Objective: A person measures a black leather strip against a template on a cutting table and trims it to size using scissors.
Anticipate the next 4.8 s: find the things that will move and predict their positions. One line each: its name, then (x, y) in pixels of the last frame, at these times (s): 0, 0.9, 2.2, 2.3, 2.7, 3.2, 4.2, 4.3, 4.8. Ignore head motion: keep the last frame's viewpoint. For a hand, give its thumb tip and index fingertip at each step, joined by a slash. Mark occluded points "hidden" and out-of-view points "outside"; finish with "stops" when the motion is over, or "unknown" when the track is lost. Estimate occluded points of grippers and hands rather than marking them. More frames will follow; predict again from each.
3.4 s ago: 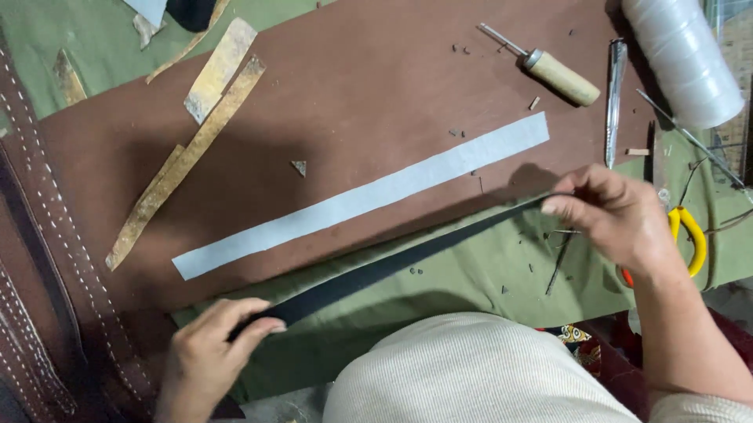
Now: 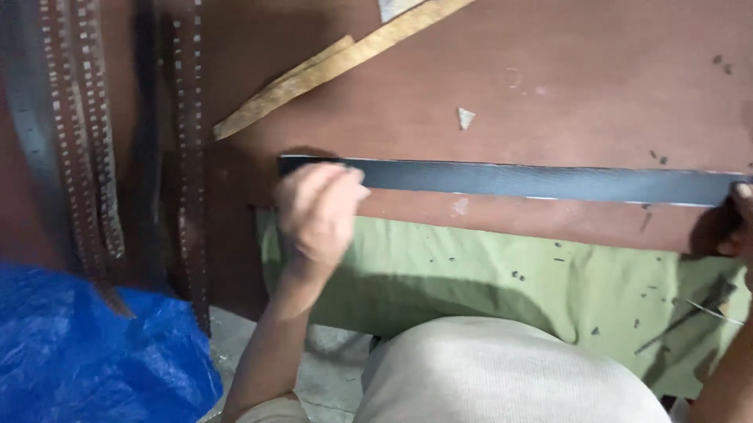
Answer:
black leather strip: (518, 181) (531, 178) (524, 183) (527, 180) (524, 180) (513, 186) (522, 184) (521, 185) (496, 185)
left hand: (359, 183)/(357, 176) (501, 207)/(512, 192) (590, 201)/(595, 186) (592, 201)/(597, 187) (573, 204)/(579, 188) (389, 189)/(364, 160) (422, 193)/(409, 160) (416, 191)/(403, 161) (344, 199)/(329, 180)
right hand: (737, 185)/(740, 220) (731, 213)/outside (728, 209)/(725, 190) (733, 205)/(741, 184) (616, 241)/(642, 183) (608, 246)/(638, 185) (604, 239)/(635, 182) (605, 240)/(636, 183) (609, 241)/(640, 188)

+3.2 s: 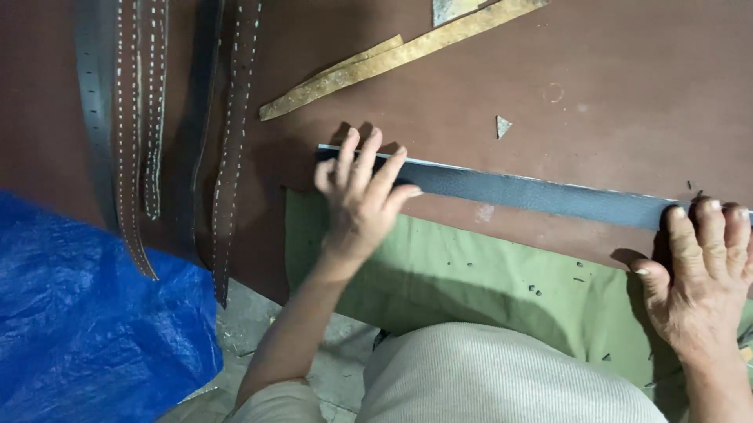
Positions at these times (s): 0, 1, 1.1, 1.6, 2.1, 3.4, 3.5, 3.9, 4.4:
black leather strip: (547, 196) (556, 196) (556, 196) (530, 193) (528, 190) (556, 204) (556, 204) (540, 203) (544, 198)
left hand: (421, 185)/(402, 153) (454, 191)/(447, 158) (449, 189)/(441, 157) (377, 189)/(366, 169) (353, 162)/(341, 148) (323, 167)/(308, 158) (322, 166)/(312, 158) (315, 168)/(310, 162) (318, 161)/(317, 157)

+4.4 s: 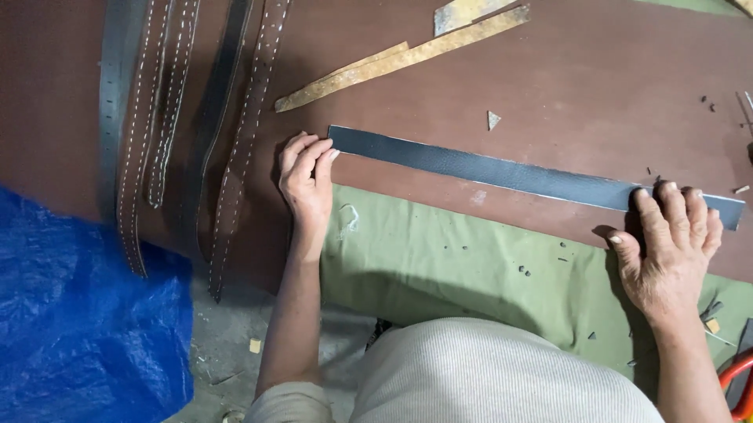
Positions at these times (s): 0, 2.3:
black leather strip: (529, 179) (564, 183)
left hand: (329, 148)/(329, 143) (444, 204)/(449, 190)
right hand: (612, 238)/(642, 195) outside

